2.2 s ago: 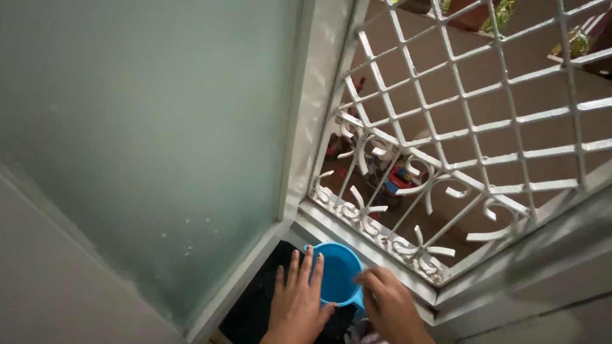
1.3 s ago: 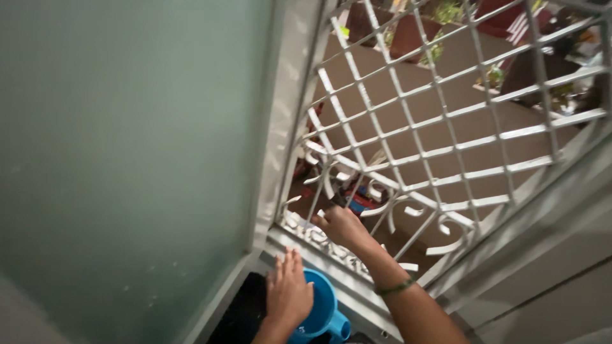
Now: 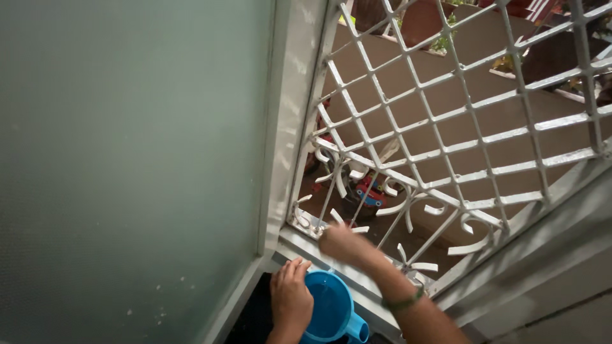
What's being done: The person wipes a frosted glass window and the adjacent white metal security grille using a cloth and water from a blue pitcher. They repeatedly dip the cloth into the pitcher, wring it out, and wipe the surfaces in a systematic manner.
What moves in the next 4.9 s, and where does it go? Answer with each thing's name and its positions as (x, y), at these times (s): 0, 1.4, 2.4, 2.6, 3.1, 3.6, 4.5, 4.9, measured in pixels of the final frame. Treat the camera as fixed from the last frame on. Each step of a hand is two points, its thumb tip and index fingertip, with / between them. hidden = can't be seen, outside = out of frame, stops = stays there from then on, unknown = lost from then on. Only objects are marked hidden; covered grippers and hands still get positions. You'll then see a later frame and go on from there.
blue plastic pitcher: (323, 306) (320, 306) (333, 307) (334, 308) (333, 304) (324, 291) stops
left hand: (301, 281)/(306, 262) (294, 283)/(304, 266) (305, 289)/(316, 267) (308, 289)/(316, 267) (309, 280)/(318, 265) (381, 212)/(390, 197) (373, 200)/(382, 198) (390, 201)/(383, 214)
right hand: (323, 246)/(328, 250) (333, 286)/(333, 291) (327, 319)/(327, 315) (388, 258)/(385, 263) (329, 333)/(325, 327) (406, 161)/(396, 161) (379, 208)/(391, 185) (396, 232)/(399, 222)

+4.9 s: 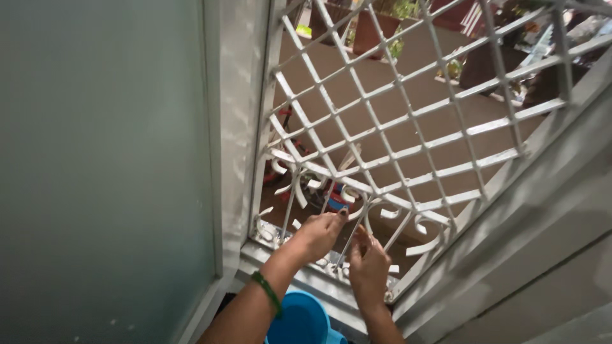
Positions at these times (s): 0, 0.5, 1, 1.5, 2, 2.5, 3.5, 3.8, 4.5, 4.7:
blue plastic pitcher: (298, 321) (298, 321) (298, 321) (298, 321) (298, 321) (298, 321) (298, 321) (298, 321) (298, 321) (281, 325)
left hand: (345, 214)/(340, 227) (294, 242)/(302, 232) (289, 257)/(309, 233) (263, 265)/(275, 252) (248, 289)/(263, 265) (249, 290)/(266, 269) (209, 289)/(212, 256) (206, 286)/(210, 255) (222, 298)/(218, 273) (265, 324)/(258, 296)
right hand: (355, 244)/(357, 233) outside (308, 232)/(306, 236) outside (268, 233)/(268, 234) (274, 247)/(271, 246) (259, 241)/(257, 243) (239, 206)/(234, 204) (298, 307)/(292, 306) (337, 313)/(332, 306)

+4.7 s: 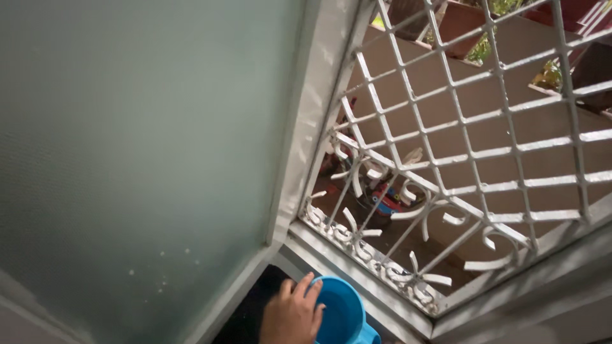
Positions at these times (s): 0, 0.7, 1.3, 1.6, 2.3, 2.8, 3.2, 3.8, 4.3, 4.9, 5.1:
blue plastic pitcher: (337, 310) (282, 320) (285, 314) (275, 325) stops
purple-grey patterned cloth: hidden (383, 307) (301, 223) (329, 254) (393, 271) (371, 275) (369, 257) (423, 298) (419, 302) (425, 297) (426, 284)
left hand: (314, 305)/(311, 277) (254, 334)/(258, 285) (274, 300)/(273, 275) (321, 296)/(320, 275) (336, 275)/(335, 256) (334, 274)/(334, 257) (331, 279)/(332, 258) (330, 280)/(335, 254) (385, 307)/(385, 281) (376, 303)/(381, 280) (376, 303)/(380, 280)
right hand: (383, 317)/(378, 309) (404, 320)/(395, 299) (306, 237)/(302, 215) (337, 280)/(325, 260) (381, 288)/(371, 267) (369, 287)/(361, 264) (355, 275)/(349, 256) (406, 320)/(403, 299) (408, 316)/(406, 297) (408, 316)/(411, 294) (414, 297)/(426, 268)

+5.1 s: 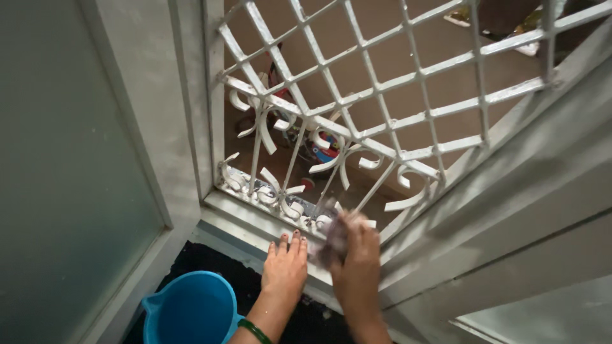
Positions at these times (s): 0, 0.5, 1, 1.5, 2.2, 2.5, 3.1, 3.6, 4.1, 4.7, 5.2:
purple-grey patterned cloth: (338, 236) (357, 227) (354, 221) (355, 206) (330, 189) (314, 216) (299, 181) (291, 184) (283, 196) (273, 196) (266, 192)
left hand: (298, 261)/(302, 237) (296, 264)/(301, 240) (295, 266)/(300, 240) (296, 268)/(301, 241) (297, 262)/(302, 237) (294, 263)/(299, 238) (276, 261)/(287, 231) (266, 249)/(269, 226) (258, 246)/(268, 222) (257, 249)/(263, 223) (257, 246)/(263, 223)
right hand: (328, 251)/(337, 219) (348, 244)/(354, 215) (348, 237)/(347, 212) (336, 222)/(364, 197) (323, 209)/(324, 186) (307, 226)/(303, 204) (300, 204)/(297, 171) (274, 205)/(270, 183) (281, 204)/(275, 182) (271, 208)/(269, 183) (268, 208)/(270, 181)

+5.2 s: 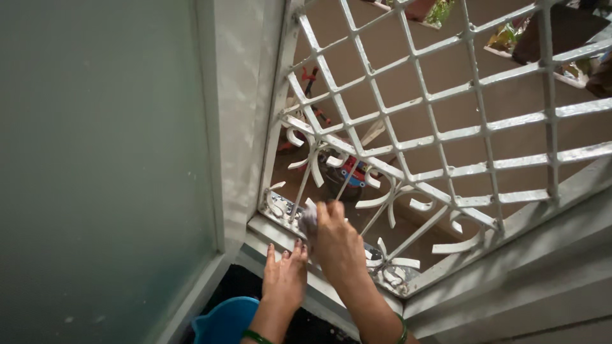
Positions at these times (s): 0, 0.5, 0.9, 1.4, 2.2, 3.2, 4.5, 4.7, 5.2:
purple-grey patterned cloth: (315, 220) (350, 267) (328, 258) (289, 231) (363, 295) (347, 276) (288, 260) (287, 249) (317, 288)
white-framed frosted glass window panel: (103, 153) (103, 153) (103, 153) (103, 153) (103, 153) (103, 153) (103, 153) (26, 152) outside
left hand: (299, 270)/(304, 247) (300, 274)/(304, 257) (291, 246)/(292, 245) (272, 245)/(266, 222) (316, 277)/(298, 230) (300, 277)/(268, 226) (237, 284)/(236, 250) (231, 292)/(235, 262) (203, 301)/(224, 279)
right hand: (316, 236)/(319, 209) (351, 279)/(343, 256) (364, 272)/(359, 247) (271, 259)/(268, 232) (354, 301)/(357, 283) (344, 282)/(343, 265) (296, 246)/(290, 227) (267, 252)/(261, 231) (320, 264)/(310, 246)

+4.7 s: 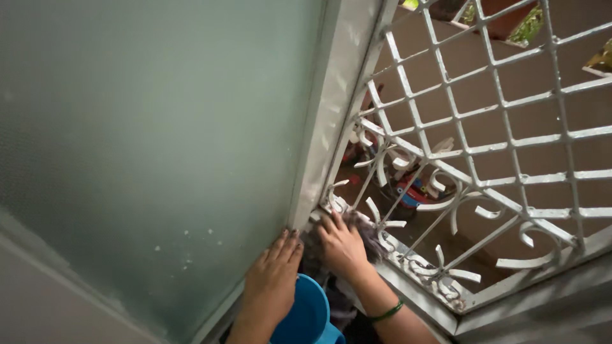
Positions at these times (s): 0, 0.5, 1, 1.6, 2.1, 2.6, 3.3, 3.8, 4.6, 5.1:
blue plastic pitcher: (300, 311) (300, 311) (300, 311) (300, 311) (300, 311) (300, 311) (300, 311) (294, 327) (325, 308) (331, 298)
purple-grey patterned cloth: (342, 244) (368, 286) (360, 260) (423, 310) (382, 244) (389, 242) (437, 306) outside (377, 304) (399, 306)
white-framed frosted glass window panel: (172, 124) (152, 128) (162, 135) (249, 194) stops
left hand: (292, 269)/(298, 243) (267, 272)/(286, 257) (259, 280)/(278, 266) (327, 297)/(335, 274) (328, 261)/(325, 229) (325, 256)/(320, 217) (330, 270)/(331, 241) (277, 343)/(250, 318) (293, 310)/(290, 284) (294, 273)/(298, 246)
right hand: (324, 243)/(321, 223) (373, 263)/(365, 244) (331, 261)/(335, 236) (391, 311)/(399, 284) (351, 256)/(345, 233) (342, 240)/(345, 223) (401, 313)/(408, 278) outside/(410, 328) (381, 285)/(377, 268) (328, 304)/(330, 307)

